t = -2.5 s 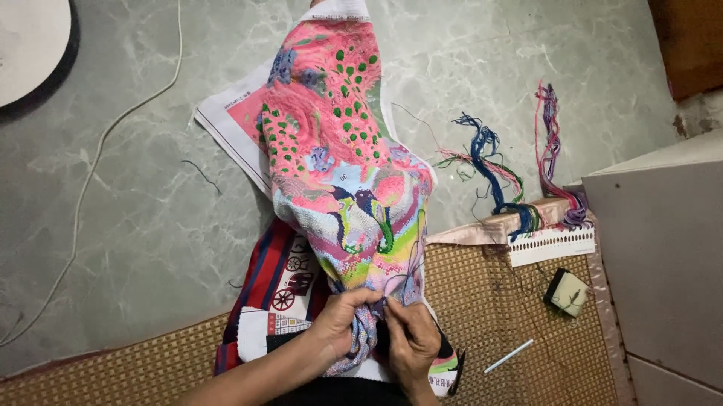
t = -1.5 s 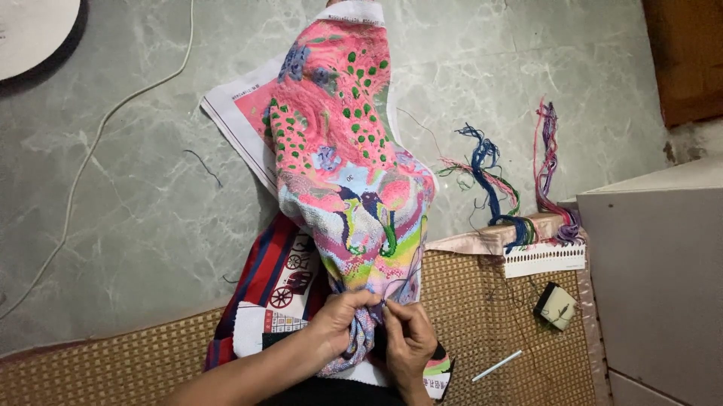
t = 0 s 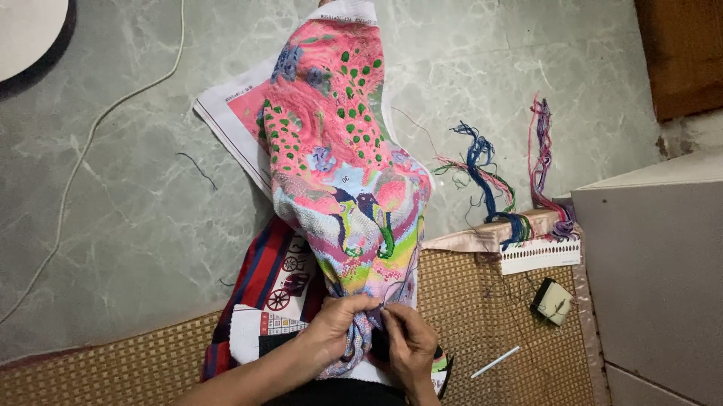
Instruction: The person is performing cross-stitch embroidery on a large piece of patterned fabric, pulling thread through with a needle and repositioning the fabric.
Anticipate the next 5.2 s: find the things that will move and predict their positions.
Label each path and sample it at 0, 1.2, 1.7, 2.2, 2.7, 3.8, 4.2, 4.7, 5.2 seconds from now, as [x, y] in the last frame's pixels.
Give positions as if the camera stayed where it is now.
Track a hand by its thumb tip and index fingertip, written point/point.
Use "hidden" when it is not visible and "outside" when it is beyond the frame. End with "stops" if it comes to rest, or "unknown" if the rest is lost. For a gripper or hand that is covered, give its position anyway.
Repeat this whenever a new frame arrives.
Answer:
needle with purple thread: [382, 306] [388, 308] [387, 308] [389, 308] [399, 303] [386, 270] [382, 259] [416, 232] [477, 179]
left hand: [374, 305]/[377, 298] [379, 307]/[381, 294] [378, 307]/[379, 300] [380, 310]/[382, 299] [372, 320]/[375, 286] [360, 310]/[362, 275] [362, 309]/[365, 278] [366, 315]/[367, 279] [368, 316]/[366, 280]
right hand: [386, 319]/[386, 308] [391, 320]/[392, 318] [391, 322]/[390, 315] [393, 321]/[391, 317] [403, 313]/[403, 295] unknown

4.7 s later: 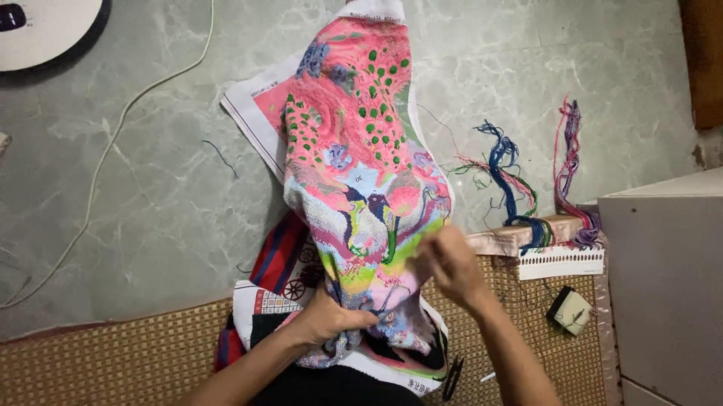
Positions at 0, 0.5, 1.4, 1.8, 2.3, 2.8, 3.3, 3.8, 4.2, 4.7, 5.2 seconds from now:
needle with purple thread: [427, 239] [494, 188] [387, 312] stops
left hand: [371, 320]/[374, 283] [372, 322]/[374, 285] [374, 313]/[375, 286] [374, 313]/[375, 289] [373, 312]/[374, 284] [373, 313]/[368, 288] [371, 312]/[366, 286] [370, 313]/[371, 286] [370, 313]/[366, 288] [370, 316]/[361, 292] [369, 316]/[370, 287]
right hand: [422, 246]/[423, 251] [496, 191]/[499, 192] [395, 326]/[391, 311] [396, 326]/[390, 311] [397, 326]/[390, 310] [399, 324]/[390, 310] [397, 323]/[389, 312] [395, 321]/[388, 312] stops

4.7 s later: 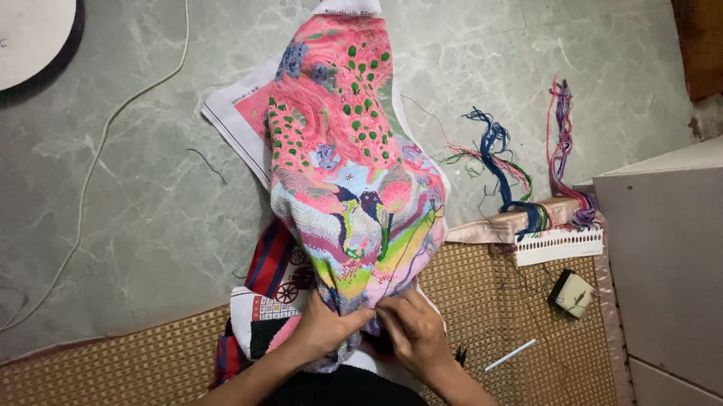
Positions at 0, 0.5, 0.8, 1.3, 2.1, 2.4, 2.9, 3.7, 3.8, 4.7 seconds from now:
needle with purple thread: [377, 307] [379, 308] [378, 308] [380, 309] [374, 313] [369, 305] [373, 298] [380, 287] [379, 278] [473, 169]
left hand: [367, 313]/[357, 290] [365, 314]/[365, 285] [366, 313]/[366, 285] [367, 317]/[370, 284] [377, 325]/[373, 286] [376, 320]/[374, 282] stops
right hand: [384, 315]/[380, 307] [389, 316]/[381, 308] [387, 316]/[380, 311] [390, 316]/[381, 311] [378, 320]/[377, 306] [372, 316]/[371, 302] [690, 56]/[682, 58] [379, 293]/[382, 292] [378, 281]/[384, 282] [468, 181]/[473, 173]

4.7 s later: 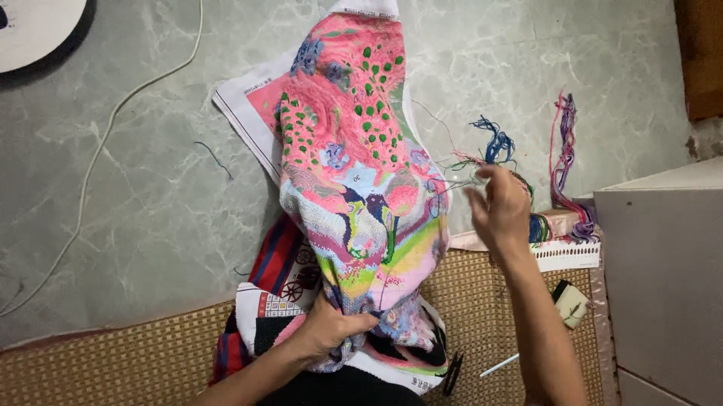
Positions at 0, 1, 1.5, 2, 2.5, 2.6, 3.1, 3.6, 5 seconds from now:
needle with purple thread: [477, 177] [384, 314] [384, 313] [384, 312] [384, 310] [385, 310] [385, 312] [385, 312] hidden
right hand: [472, 189]/[477, 182] [394, 326]/[388, 313] [397, 326]/[389, 310] [395, 322]/[388, 313] [393, 322]/[387, 306] [394, 322]/[388, 307] stops

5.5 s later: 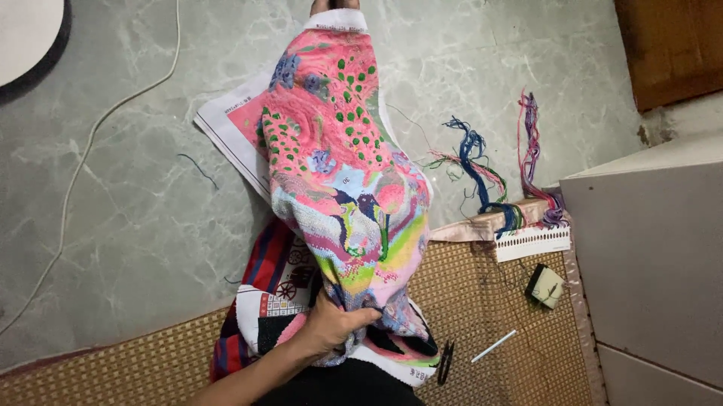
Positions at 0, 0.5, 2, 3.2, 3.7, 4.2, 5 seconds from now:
needle with purple thread: hidden [408, 306] [403, 297] [383, 297] stops

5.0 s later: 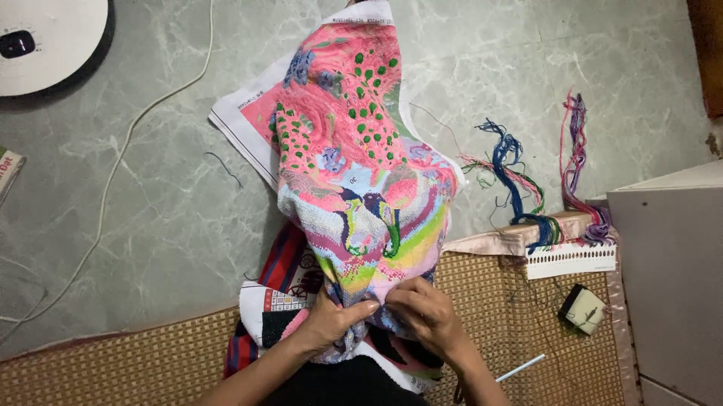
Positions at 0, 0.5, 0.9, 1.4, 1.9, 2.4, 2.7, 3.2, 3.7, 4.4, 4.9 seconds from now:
needle with purple thread: [384, 301] [376, 303] [494, 241] [407, 267] [413, 276] [504, 198] [438, 289] [387, 305] stops
right hand: [393, 310]/[387, 300] [379, 316]/[379, 302] [511, 221]/[507, 226] [432, 265]/[429, 262] [417, 277]/[419, 280] [512, 199]/[514, 203] [444, 292]/[436, 290] [395, 314]/[391, 303] [397, 313]/[390, 301] [393, 310]/[389, 307] [393, 313]/[388, 308]

